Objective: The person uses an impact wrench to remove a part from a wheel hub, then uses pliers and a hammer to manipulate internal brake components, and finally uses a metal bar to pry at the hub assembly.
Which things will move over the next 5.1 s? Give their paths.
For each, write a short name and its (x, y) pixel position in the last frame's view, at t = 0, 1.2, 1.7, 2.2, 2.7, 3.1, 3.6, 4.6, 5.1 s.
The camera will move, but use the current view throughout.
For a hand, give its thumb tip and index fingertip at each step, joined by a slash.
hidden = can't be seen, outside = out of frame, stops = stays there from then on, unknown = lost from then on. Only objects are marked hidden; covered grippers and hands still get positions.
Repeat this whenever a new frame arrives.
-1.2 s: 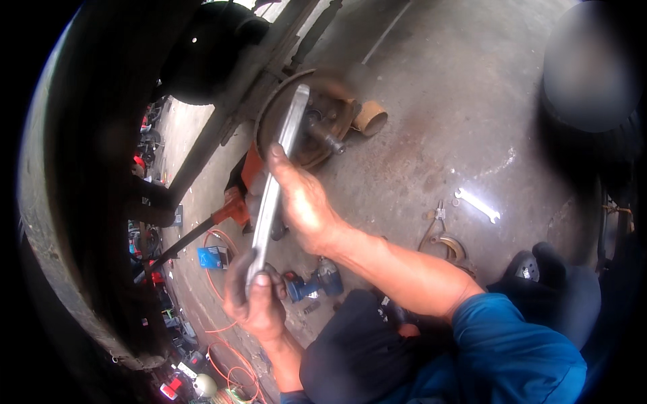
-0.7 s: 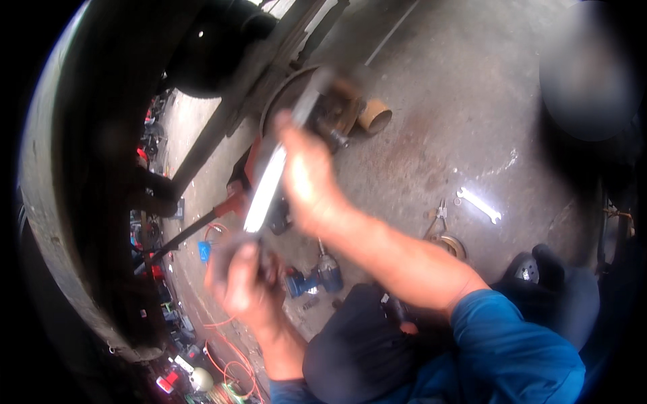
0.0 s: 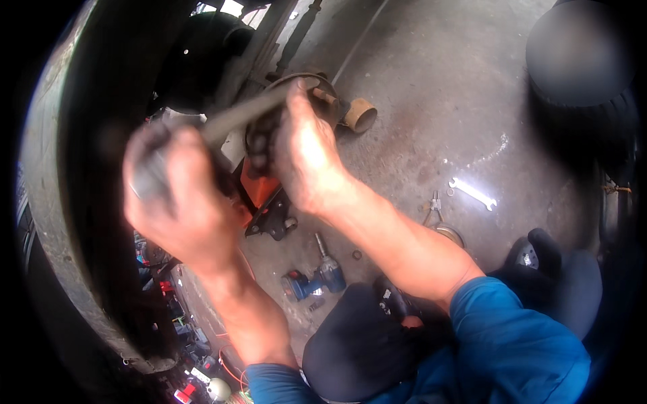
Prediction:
long flat metal bar: (238, 116) (369, 180) (304, 234) (290, 226) (281, 215) (297, 207) (320, 191) (309, 218) (349, 206)
left hand: (182, 140)/(181, 132) (405, 236)/(401, 227) (316, 292)/(316, 278) (289, 270)/(277, 256) (271, 253)/(265, 241) (292, 245)/(284, 232) (315, 236)/(309, 221) (313, 259)/(306, 249) (340, 243)/(333, 238)
right hand: (297, 86)/(263, 124) (351, 143)/(344, 158) (293, 197)/(291, 196) (286, 201)/(297, 189) (285, 193)/(287, 203) (310, 175)/(309, 190) (317, 165)/(324, 166) (308, 202)/(312, 206) (351, 213)/(356, 203)

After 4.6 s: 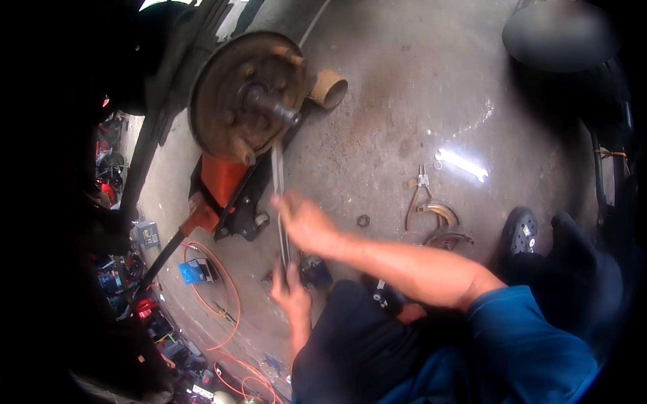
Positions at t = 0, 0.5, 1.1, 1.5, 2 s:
long flat metal bar: (281, 212) (327, 193) (335, 193) (301, 174) (327, 146)
left hand: (293, 259)/(283, 249) (321, 236)/(312, 231) (302, 198)/(297, 190) (291, 185)/(283, 177) (319, 197)/(312, 191)
right hand: (278, 194)/(284, 197) (330, 200)/(333, 188) (363, 201)/(372, 192) (358, 207)/(366, 198) (360, 163)/(364, 157)

